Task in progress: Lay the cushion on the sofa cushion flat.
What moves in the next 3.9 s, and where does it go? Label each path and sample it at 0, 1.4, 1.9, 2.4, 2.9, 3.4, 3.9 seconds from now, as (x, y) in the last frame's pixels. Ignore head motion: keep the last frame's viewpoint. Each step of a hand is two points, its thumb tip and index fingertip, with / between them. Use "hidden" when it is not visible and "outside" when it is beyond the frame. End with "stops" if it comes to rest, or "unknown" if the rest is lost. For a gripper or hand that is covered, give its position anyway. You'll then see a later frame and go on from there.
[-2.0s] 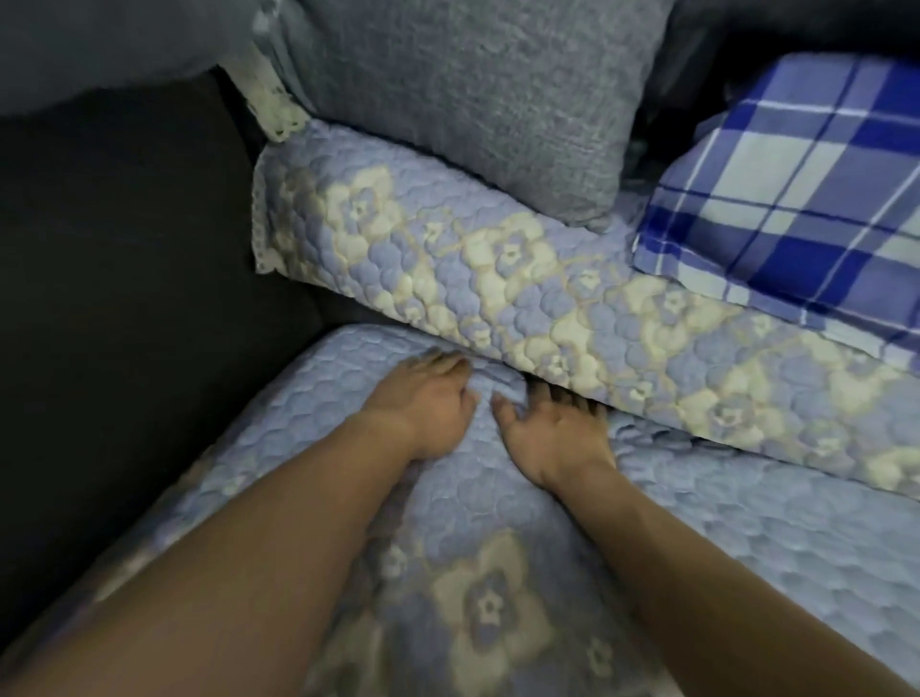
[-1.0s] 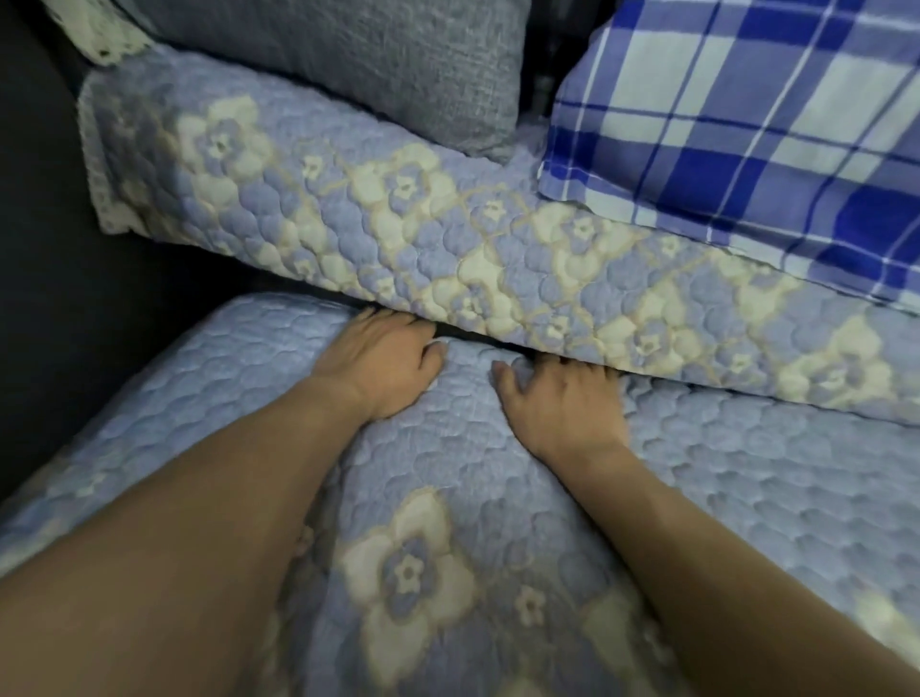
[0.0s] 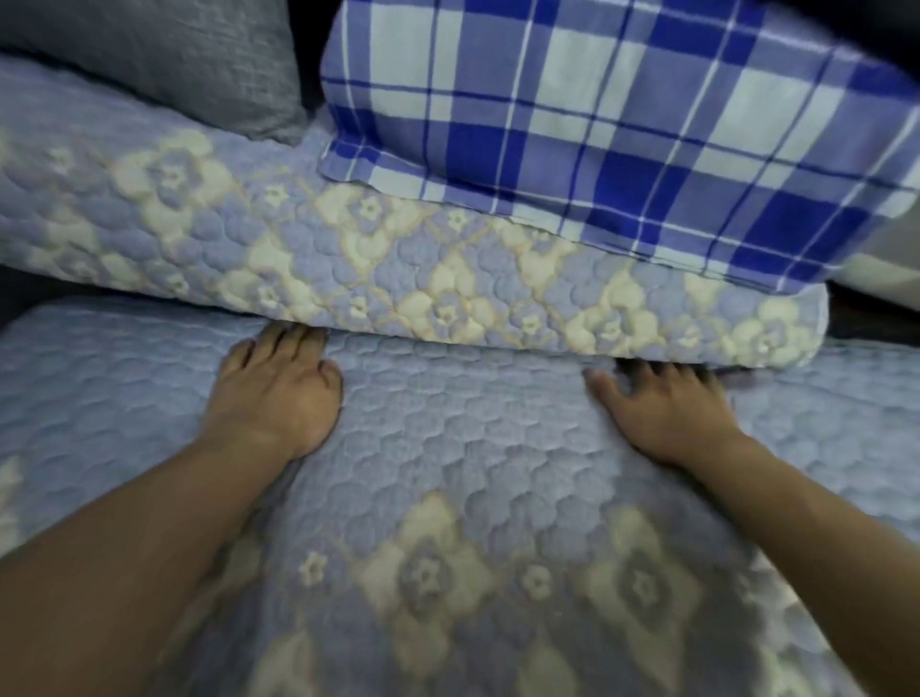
long lavender floral quilted cover: (503, 560) (634, 549) (740, 542) (826, 574) outside outside outside
left hand: (325, 359)/(310, 326) (609, 366)/(565, 367) (673, 397)/(619, 371) (778, 447)/(739, 404) outside/(902, 451) outside outside
right hand: (595, 372)/(624, 358) (689, 364)/(676, 345) (863, 370)/(853, 348) (887, 348)/(886, 337) outside outside outside

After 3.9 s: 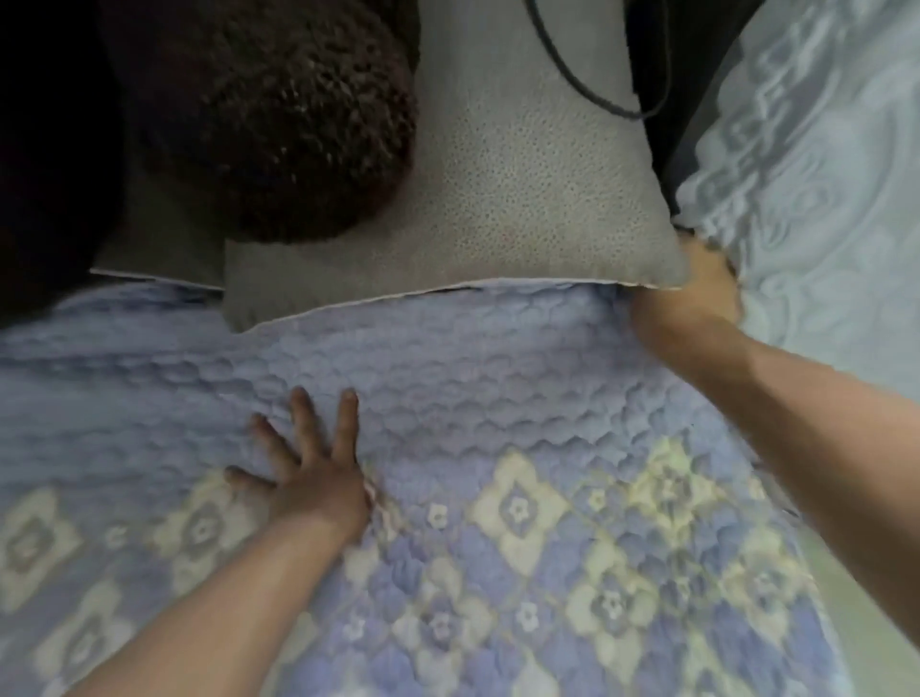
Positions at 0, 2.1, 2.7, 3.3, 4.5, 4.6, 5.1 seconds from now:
long lavender floral quilted cover: (374, 532) outside outside (183, 567) (406, 497) (407, 493) (435, 493)
left hand: (358, 473)/(335, 391) outside (219, 661)/(189, 595) (104, 422)/(89, 383) (465, 332)/(459, 281) (471, 329)/(468, 285) (512, 323)/(503, 277)
right hand: (635, 265)/(641, 268) outside (478, 665)/(499, 590) (369, 386)/(411, 333) (594, 332)/(607, 334) (599, 342)/(609, 345) (531, 320)/(572, 288)

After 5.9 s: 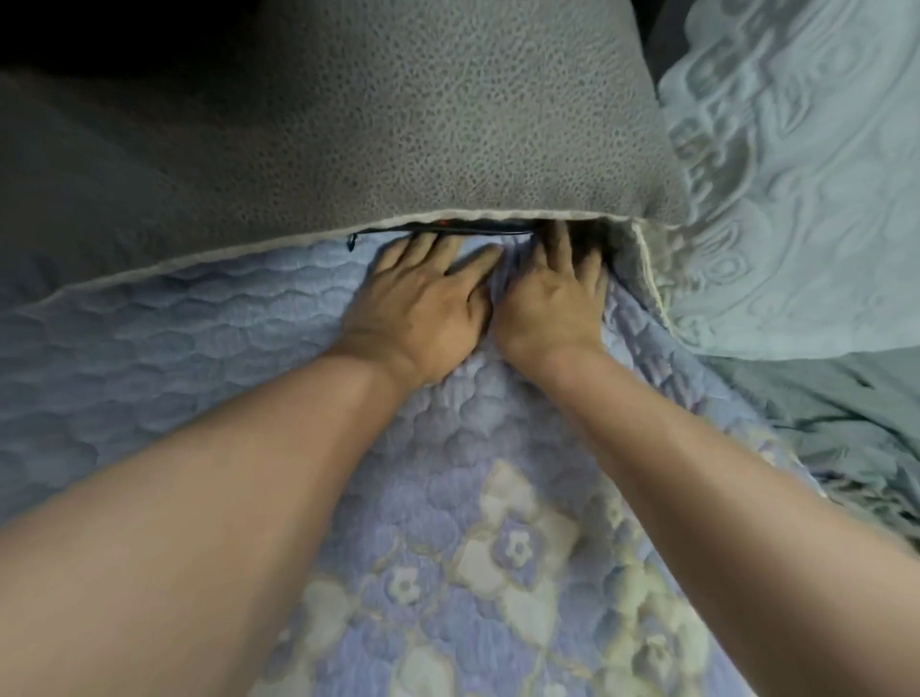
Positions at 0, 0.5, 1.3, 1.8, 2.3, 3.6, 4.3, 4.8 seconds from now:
long lavender floral quilted cover: (417, 503) (399, 511) (270, 652) (285, 650) (288, 660) outside stops
left hand: (486, 283)/(490, 244) (511, 306)/(488, 246) outside outside outside unknown
right hand: (497, 264)/(539, 242) (585, 408)/(601, 357) outside outside outside unknown

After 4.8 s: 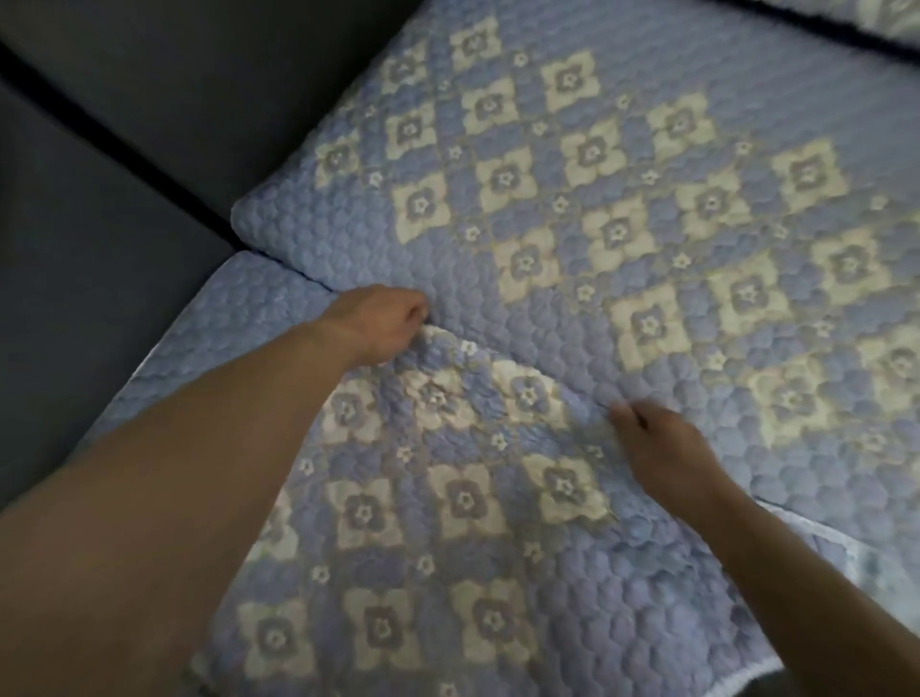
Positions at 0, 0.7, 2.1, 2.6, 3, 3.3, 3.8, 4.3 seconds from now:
small lavender floral quilted cover: (388, 525) (358, 497) (371, 476) (367, 461) (386, 473) (365, 463) (351, 448) (309, 437)
left hand: (425, 309)/(424, 317) (367, 352)/(354, 340) (185, 366)/(157, 362) (273, 292)/(259, 284) (340, 299)/(306, 263) (321, 302)/(300, 271) (316, 280)/(306, 292) (279, 279)/(286, 246)
right hand: (603, 412)/(603, 442) (549, 471)/(566, 501) (454, 309)/(467, 261) (432, 261)/(438, 256) (461, 379)/(456, 337) (423, 411)/(449, 366) (375, 382)/(406, 350) (356, 351)/(380, 370)

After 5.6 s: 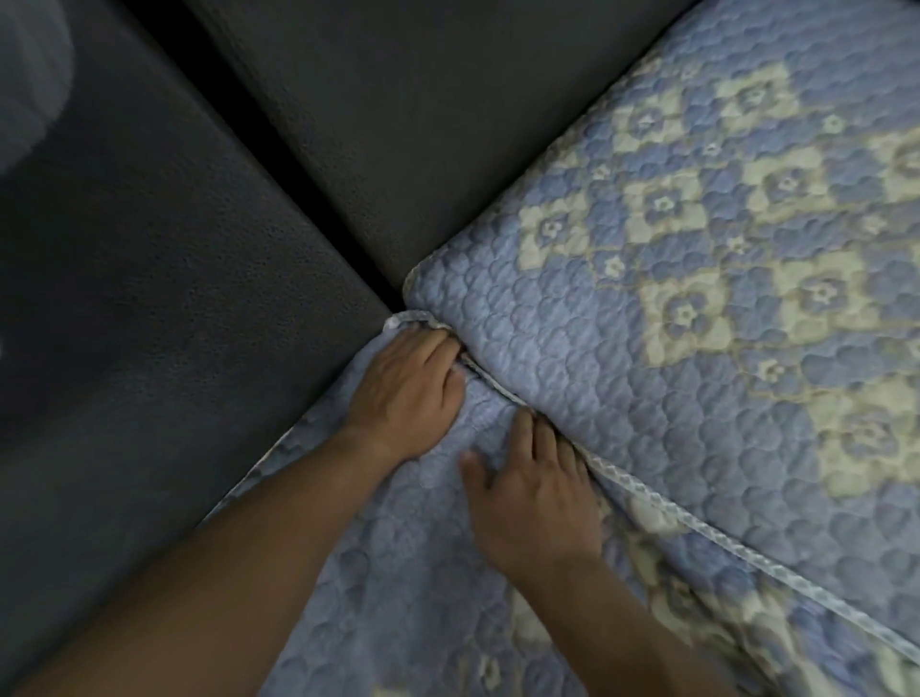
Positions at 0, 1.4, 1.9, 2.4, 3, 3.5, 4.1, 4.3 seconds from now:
small lavender floral quilted cover: (431, 589) (474, 551) (484, 585) (484, 641) outside outside outside outside
right hand: (469, 445)/(524, 406) (502, 405)/(502, 420) (546, 439)/(523, 464) (524, 411)/(532, 426) (629, 512)/(651, 519) outside outside outside

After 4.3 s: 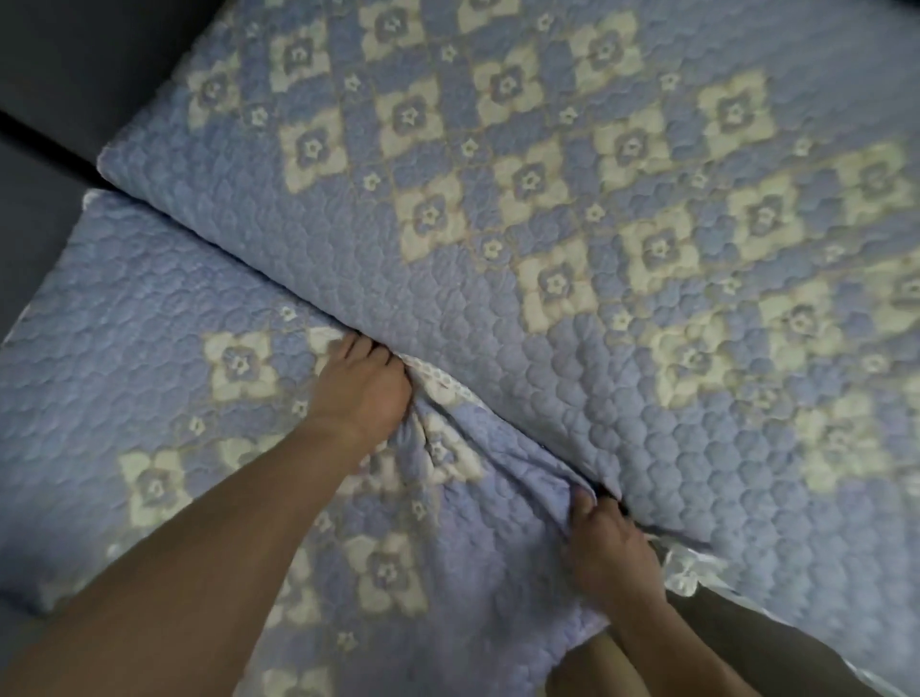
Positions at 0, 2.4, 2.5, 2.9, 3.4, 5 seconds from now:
small lavender floral quilted cover: (273, 503) (359, 520) (370, 527) (373, 518) (372, 522) (346, 513)
left hand: (403, 378)/(395, 368) (484, 424)/(454, 396) (483, 432)/(457, 399) (521, 405)/(494, 350) (494, 405)/(477, 365) (454, 375)/(444, 335)
right hand: (571, 501)/(572, 498) (612, 520)/(598, 521) unknown

